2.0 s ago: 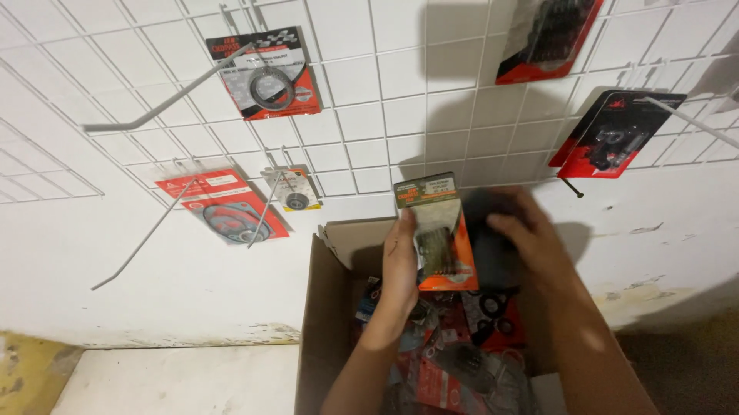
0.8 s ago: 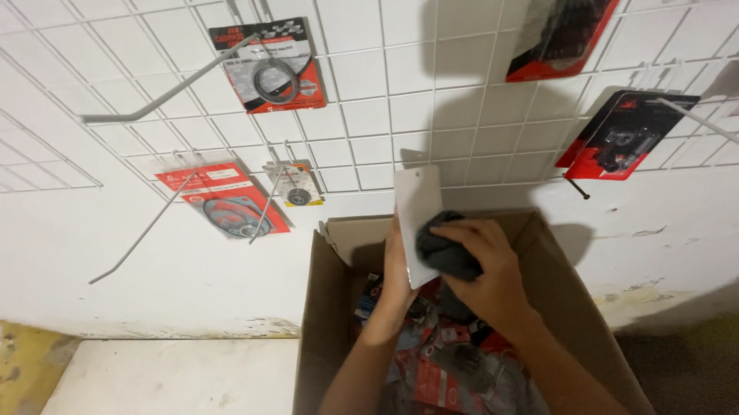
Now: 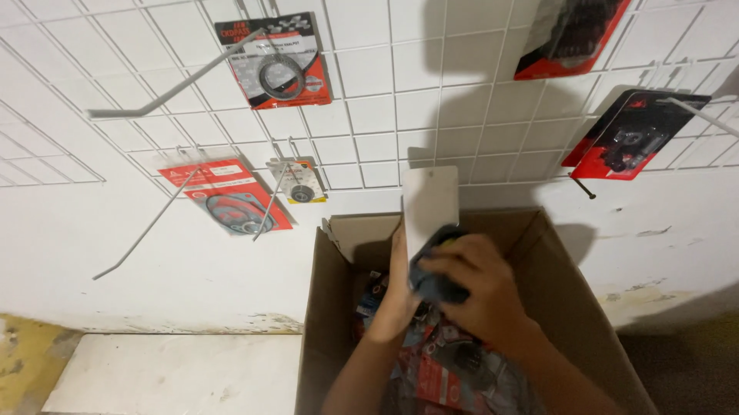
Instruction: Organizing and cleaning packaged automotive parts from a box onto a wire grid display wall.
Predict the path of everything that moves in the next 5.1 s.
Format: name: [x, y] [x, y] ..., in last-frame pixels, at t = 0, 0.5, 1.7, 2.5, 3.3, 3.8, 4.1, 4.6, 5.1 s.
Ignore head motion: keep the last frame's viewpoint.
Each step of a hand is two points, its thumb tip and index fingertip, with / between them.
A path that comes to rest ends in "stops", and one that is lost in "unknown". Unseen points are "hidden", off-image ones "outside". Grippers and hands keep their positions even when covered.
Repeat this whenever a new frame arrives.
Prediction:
red and black spring package with white back: [430, 219] [447, 219] [459, 264] [442, 256] [420, 236] [416, 237] [425, 243] [436, 237] [442, 219]
dark grey and yellow cleaning cloth: [436, 271] [444, 272] [493, 253] [463, 249] [449, 274] [454, 279] [458, 257] [457, 256] [441, 263]
left hand: [406, 220]/[429, 212] [421, 225]/[446, 218] [459, 236]/[475, 218] [432, 226]/[447, 220] [415, 222]/[433, 215] [397, 226]/[416, 218] [408, 224]/[425, 219] [428, 228]/[436, 209] [428, 221]/[447, 225]
right hand: [433, 287]/[425, 264] [442, 282]/[430, 264] [485, 256]/[484, 230] [450, 266]/[444, 243] [452, 289]/[444, 267] [440, 295]/[432, 264] [451, 268]/[443, 236] [453, 273]/[449, 240] [444, 278]/[438, 248]

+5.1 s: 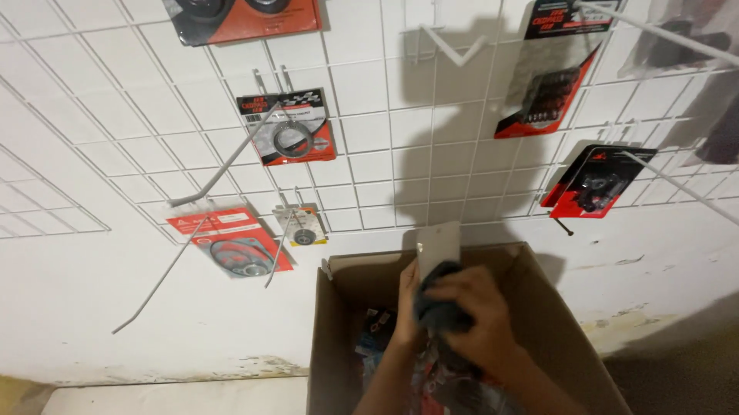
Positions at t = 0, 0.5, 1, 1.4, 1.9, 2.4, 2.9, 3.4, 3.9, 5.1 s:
red and black spring package with white back: [438, 259] [417, 260] [435, 284] [440, 296] [429, 273] [410, 260] [401, 265] [412, 280] [428, 287] [444, 304]
dark grey and yellow cleaning cloth: [440, 302] [431, 290] [464, 271] [464, 276] [428, 312] [411, 318] [418, 335] [448, 293] [451, 291] [468, 296]
left hand: [425, 261]/[443, 264] [405, 254]/[423, 258] [421, 266]/[432, 253] [424, 270]/[436, 251] [427, 285]/[433, 265] [405, 271]/[420, 261] [404, 261]/[418, 252] [402, 270]/[417, 259] [414, 272]/[429, 271] [444, 269]/[459, 266]
right hand: [444, 316]/[437, 289] [427, 296]/[421, 270] [456, 269]/[459, 243] [455, 268]/[456, 246] [427, 333]/[416, 310] [424, 337]/[403, 321] [423, 361]/[405, 333] [440, 307]/[434, 283] [447, 303]/[437, 280] [460, 290]/[463, 267]

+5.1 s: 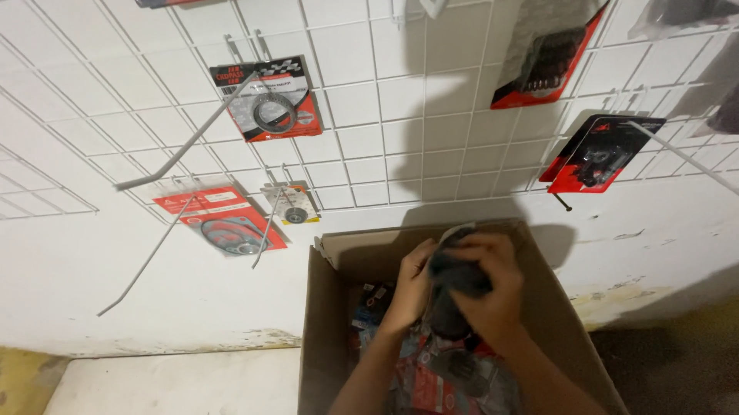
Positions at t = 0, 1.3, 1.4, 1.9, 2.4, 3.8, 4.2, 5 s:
red and black spring package with white back: [434, 286] [422, 266] [420, 249] [397, 252] [379, 255] [426, 273] [425, 269] [444, 288]
dark grey and yellow cleaning cloth: [457, 280] [451, 261] [424, 284] [409, 307] [427, 294] [457, 268] [470, 268] [477, 268]
left hand: [435, 251]/[451, 247] [404, 249]/[413, 245] [405, 249]/[419, 248] [393, 249]/[407, 249] [390, 249]/[405, 250] [404, 252]/[429, 251] [403, 254]/[426, 253] [444, 267]/[457, 256]
right hand: [449, 274]/[452, 251] [442, 276]/[439, 249] [425, 301]/[418, 275] [416, 327]/[402, 304] [429, 313]/[415, 286] [447, 275]/[443, 250] [461, 258]/[461, 239] [471, 272]/[474, 244]

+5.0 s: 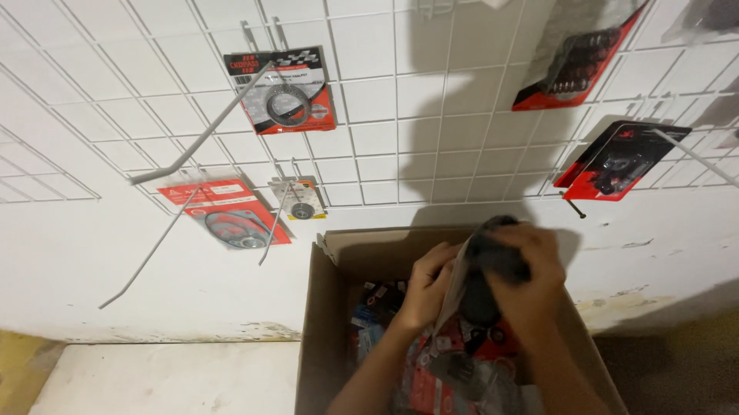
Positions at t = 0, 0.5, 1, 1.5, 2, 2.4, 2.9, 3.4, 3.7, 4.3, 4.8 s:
red and black spring package with white back: [455, 284] [444, 253] [454, 253] [432, 257] [418, 257] [420, 254] [422, 260] [445, 253] [447, 276] [447, 288] [440, 269]
dark grey and yellow cleaning cloth: [492, 265] [435, 297] [442, 297] [442, 300] [445, 315] [451, 289] [483, 266] [451, 300] [502, 262] [476, 289] [478, 269]
left hand: [456, 262]/[470, 252] [430, 254]/[443, 262] [437, 254]/[456, 264] [417, 249]/[433, 251] [406, 242]/[420, 238] [407, 249]/[419, 240] [415, 255]/[420, 243] [426, 264]/[431, 247] [438, 259]/[449, 231] [458, 266]/[471, 239] [425, 253]/[429, 234]
right hand: [485, 268]/[490, 240] [459, 328]/[427, 303] [465, 323]/[433, 300] [471, 328]/[433, 305] [457, 339]/[435, 320] [455, 312]/[437, 281] [482, 284]/[470, 252] [453, 317]/[441, 281] [499, 273]/[500, 233] [470, 296]/[466, 258] [475, 293]/[461, 253]

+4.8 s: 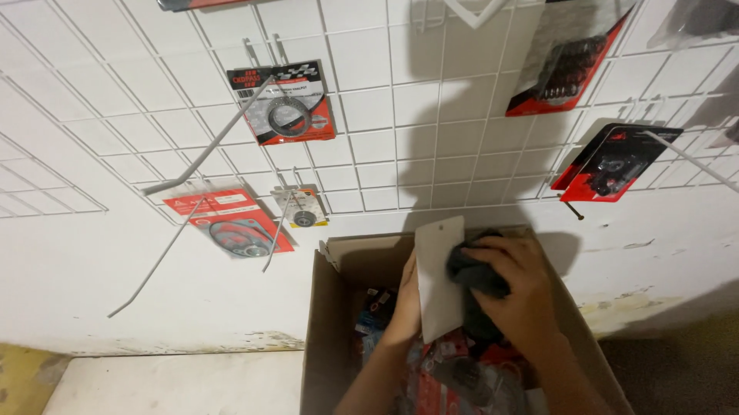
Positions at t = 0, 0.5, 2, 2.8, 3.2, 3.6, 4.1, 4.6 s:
red and black spring package with white back: [440, 278] [427, 255] [465, 271] [465, 274] [462, 279] [455, 277] [459, 265] [432, 265]
dark grey and yellow cleaning cloth: [477, 277] [438, 308] [491, 276] [506, 273] [492, 283] [480, 281] [441, 295] [438, 316]
left hand: [425, 261]/[429, 242] [427, 262]/[430, 240] [469, 295]/[468, 234] [463, 288]/[480, 234] [438, 258]/[470, 250] [435, 254]/[456, 252] [441, 256]/[468, 263] [399, 237]/[455, 241]
right hand: [474, 301]/[460, 261] [446, 331]/[427, 297] [486, 285]/[491, 245] [495, 277]/[498, 243] [484, 287]/[489, 253] [482, 302]/[472, 264] [456, 345]/[428, 319] [466, 365]/[429, 344]

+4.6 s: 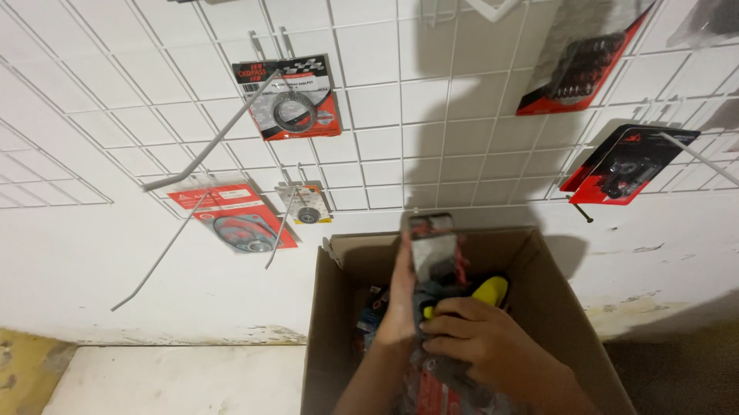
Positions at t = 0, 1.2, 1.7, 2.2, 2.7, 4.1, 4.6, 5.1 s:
red and black spring package with white back: [436, 263] [435, 260] [459, 277] [464, 277] [461, 279] [468, 282] [450, 284] [445, 297]
dark grey and yellow cleaning cloth: [442, 314] [488, 294] [481, 287] [497, 284] [502, 281] [488, 300] [494, 281] [504, 284]
left hand: [403, 234]/[460, 238] [395, 241]/[418, 232] [441, 258]/[471, 250] [440, 257]/[458, 237] [434, 257]/[452, 244] [456, 256]/[486, 242] [431, 250]/[447, 238] [437, 257]/[449, 243]
right hand: [470, 363]/[432, 342] [506, 317]/[472, 287] [485, 312]/[472, 277] [497, 302]/[487, 264] [502, 291]/[497, 253] [489, 297]/[487, 263] [489, 296]/[484, 262] [496, 297]/[492, 262]

